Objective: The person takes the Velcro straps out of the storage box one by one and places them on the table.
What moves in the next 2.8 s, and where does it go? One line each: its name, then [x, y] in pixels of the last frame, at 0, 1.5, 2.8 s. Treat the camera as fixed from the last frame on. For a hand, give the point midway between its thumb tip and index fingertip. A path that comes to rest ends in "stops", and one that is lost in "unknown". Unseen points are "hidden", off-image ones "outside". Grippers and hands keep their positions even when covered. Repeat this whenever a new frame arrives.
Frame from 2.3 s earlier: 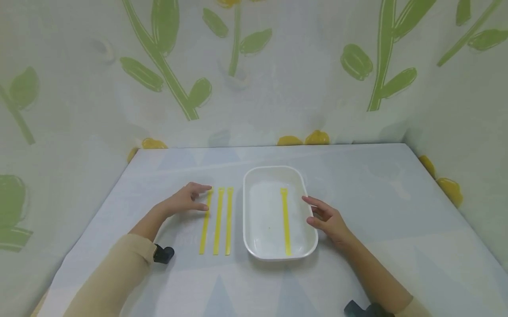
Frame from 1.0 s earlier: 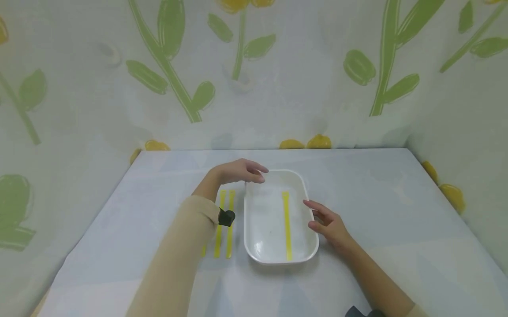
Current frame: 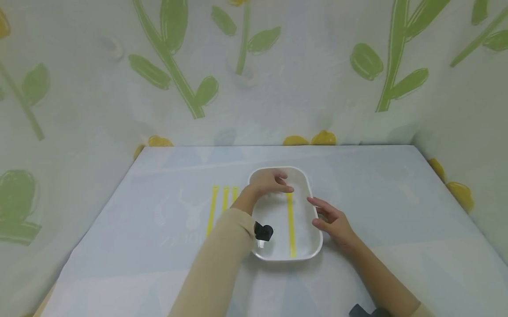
yellow Velcro strap: [291, 223] [292, 211] [289, 191]
left hand: [290, 184] [289, 193] [295, 170]

